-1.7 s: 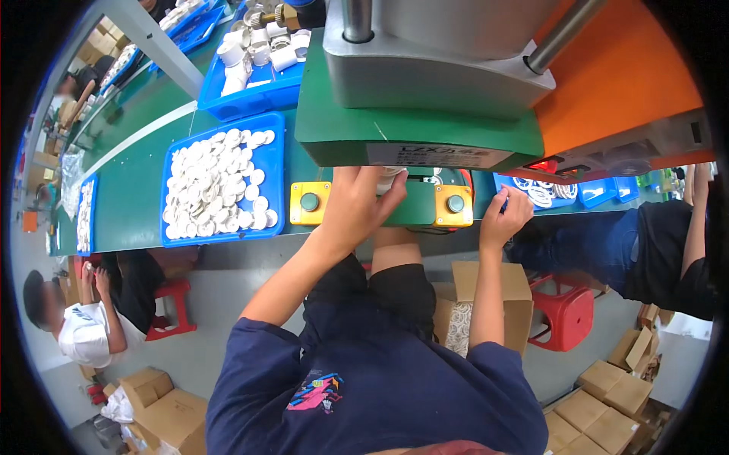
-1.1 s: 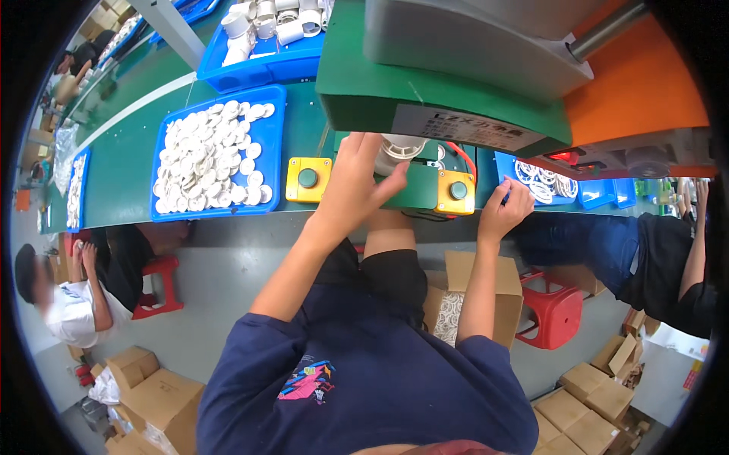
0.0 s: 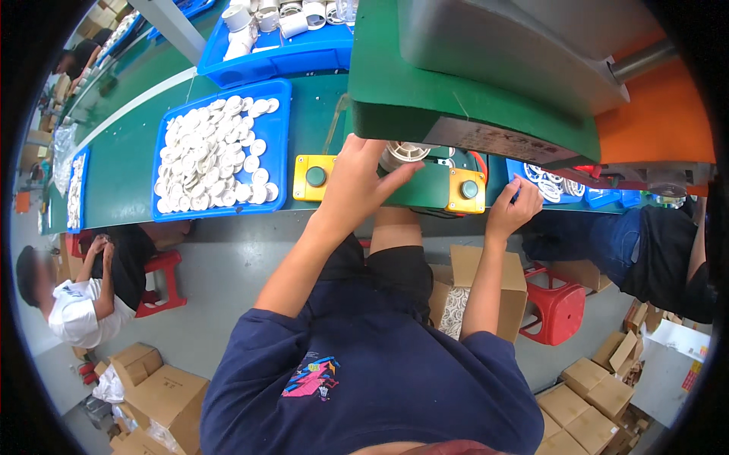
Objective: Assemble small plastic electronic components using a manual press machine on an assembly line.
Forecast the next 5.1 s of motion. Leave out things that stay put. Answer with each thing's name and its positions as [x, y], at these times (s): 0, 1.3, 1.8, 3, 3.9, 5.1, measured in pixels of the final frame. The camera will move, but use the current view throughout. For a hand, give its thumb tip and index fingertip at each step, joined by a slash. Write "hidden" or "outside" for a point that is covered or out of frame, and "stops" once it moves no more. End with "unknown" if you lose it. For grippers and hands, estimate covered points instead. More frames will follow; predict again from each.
white plastic ring: hidden hidden [535, 157] [415, 234] [433, 227] [463, 209]
left hand: [414, 168]/[402, 133] [351, 169]/[351, 163] [354, 171]/[354, 163] [409, 229]/[409, 232] [260, 144]/[256, 126] [397, 122]/[397, 108]
right hand: [516, 180]/[515, 180] [528, 163]/[538, 154] [526, 157]/[535, 154] [409, 253]/[410, 214] [415, 244]/[435, 207] [448, 226]/[471, 190]

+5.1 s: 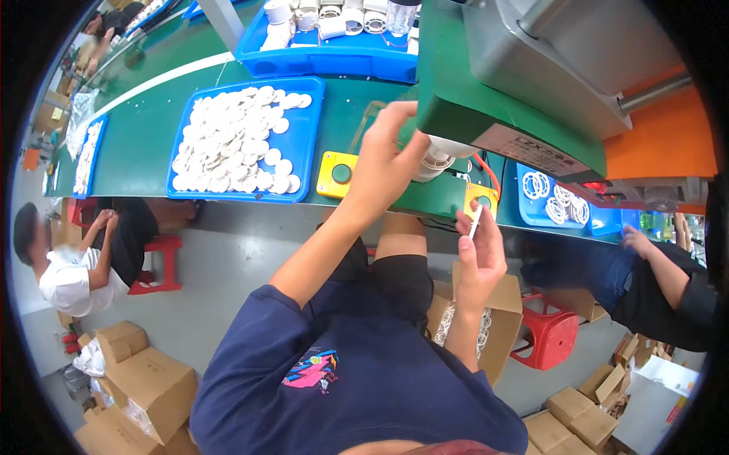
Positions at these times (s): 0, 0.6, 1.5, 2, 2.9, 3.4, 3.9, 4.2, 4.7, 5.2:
white cylindrical housing with yellow wire: [436, 159] [436, 159] [436, 159] [436, 159] [436, 159] [436, 159] [436, 159] [430, 149] [574, 208] [604, 201]
white plastic ring: [475, 222] [443, 146] [451, 145] [454, 148] [448, 148] [448, 148] [444, 144] [442, 141] hidden hidden
left hand: [426, 131]/[427, 118] [430, 186]/[409, 133] [450, 172]/[424, 122] [459, 171]/[425, 121] [375, 207]/[361, 170] [350, 198]/[351, 175] [399, 149]/[406, 129] [377, 158]/[378, 150] [313, 58]/[311, 49] [334, 45]/[325, 25]
right hand: [461, 235]/[485, 204] [427, 165]/[450, 139] [444, 174]/[448, 132] [445, 176]/[447, 134] [481, 209]/[487, 204] [481, 204]/[486, 201] [437, 177]/[455, 161] [417, 163]/[440, 137] [559, 198]/[584, 192] [597, 203]/[611, 213]

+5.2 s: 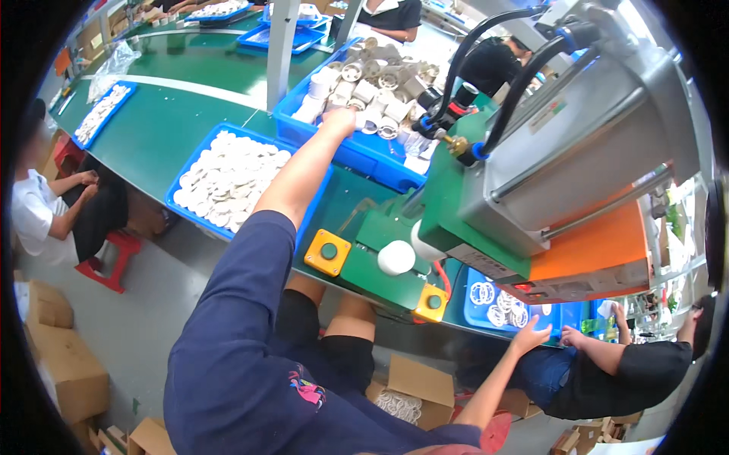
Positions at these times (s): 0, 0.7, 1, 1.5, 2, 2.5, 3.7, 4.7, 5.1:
white plastic ring: hidden hidden hidden hidden hidden hidden hidden [494, 291] [484, 302]
left hand: [353, 136]/[353, 115] [417, 259]/[393, 257] [391, 267]/[391, 249] [385, 245]/[382, 243] [296, 221]/[298, 208] [273, 238]/[275, 224] [247, 229]/[253, 219] [253, 223]/[262, 211] [388, 251]/[392, 229]
right hand: [539, 316]/[551, 324] [388, 275]/[423, 245] [397, 269]/[418, 234] [409, 261]/[415, 237] [486, 302]/[491, 292] [484, 295]/[490, 293] [476, 296]/[482, 290] [485, 289]/[502, 282] [475, 294]/[498, 288]

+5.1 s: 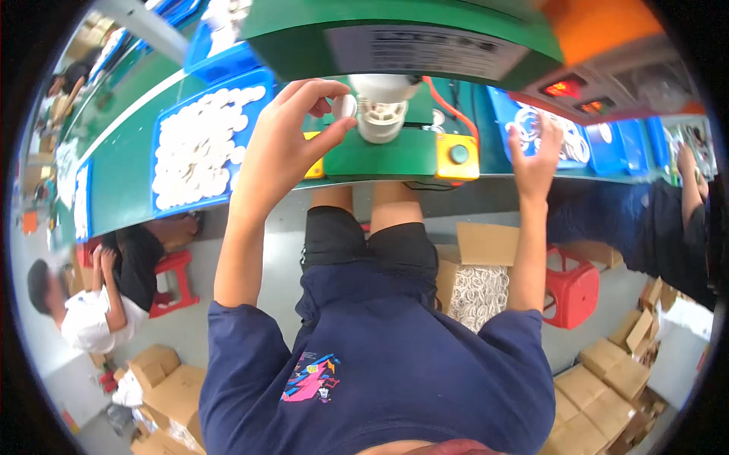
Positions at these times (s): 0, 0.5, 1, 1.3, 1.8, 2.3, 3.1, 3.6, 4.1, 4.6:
white cylindrical housing with yellow wire: [382, 115] [382, 115] [382, 115] [382, 115] [382, 115] [382, 115] [382, 115] [397, 107] [601, 136] hidden
white plastic ring: [527, 136] [492, 138] [387, 103] [391, 102] [398, 98] [398, 101] [407, 100] [413, 100] [601, 134] hidden
small white disc: [345, 108] [362, 106] [379, 105] [379, 105] [379, 105] [379, 105] hidden hidden hidden hidden
left hand: [352, 122]/[344, 93] [394, 122]/[382, 85] [364, 143]/[344, 97] [374, 126]/[368, 88] [374, 89]/[381, 76] [299, 168]/[288, 143] [345, 127]/[336, 126] [297, 103]/[305, 100] [321, 12]/[320, 9] outside/[284, 1]
right hand: [512, 129]/[538, 115] [473, 145]/[498, 124] [367, 125]/[385, 81] [377, 121]/[389, 76] [375, 117]/[394, 77] [448, 148]/[476, 124] [400, 133]/[425, 107] [378, 119]/[402, 83] [595, 136]/[616, 139] [596, 145]/[610, 157]

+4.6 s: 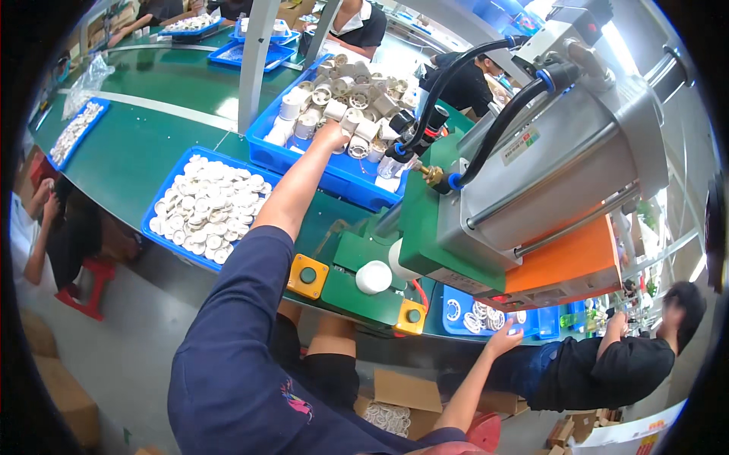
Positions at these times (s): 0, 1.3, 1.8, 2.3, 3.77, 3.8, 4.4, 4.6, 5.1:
white plastic ring: hidden [454, 312] [454, 312] [454, 312] [424, 288] [419, 285] [390, 268] stops
left hand: [350, 137]/[330, 126] [378, 286]/[377, 251] [374, 260]/[376, 253] [297, 265]/[295, 249] [386, 263]/[390, 253] [386, 263]/[391, 253] [377, 270]/[378, 254] stops
right hand: [511, 319]/[522, 328] [371, 277]/[390, 258] [405, 294]/[419, 278] [450, 308]/[453, 316] [421, 302]/[442, 279] [416, 298]/[437, 274] [389, 289]/[399, 264] stops

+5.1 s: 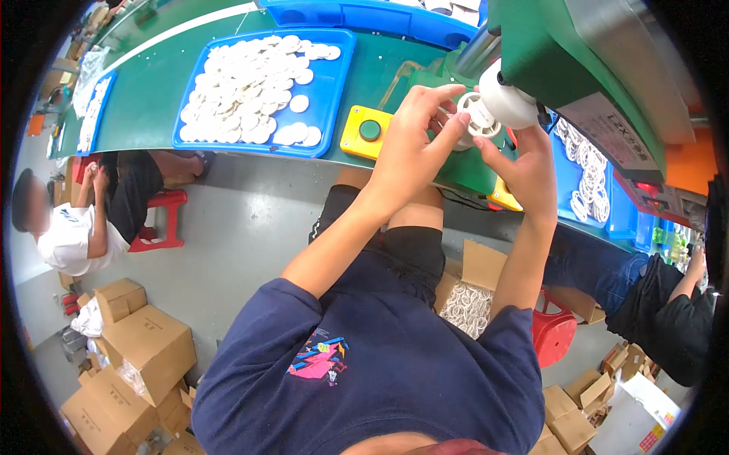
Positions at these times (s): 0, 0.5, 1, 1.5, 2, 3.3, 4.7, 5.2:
white cylindrical housing: hidden hidden hidden hidden hidden outside [461, 118] [463, 122]
left hand: [466, 119]/[463, 93] [468, 115]/[465, 94] [362, 156]/[363, 132] [406, 111]/[400, 101] [411, 122]/[405, 128] outside [467, 107]/[450, 99] [471, 108]/[469, 94]
right hand: [476, 142]/[488, 110] [472, 138]/[485, 105] [508, 188]/[514, 184] [520, 177]/[520, 181] [452, 135]/[476, 116] [604, 216]/[619, 223] [577, 214]/[582, 208] [570, 200]/[581, 198]

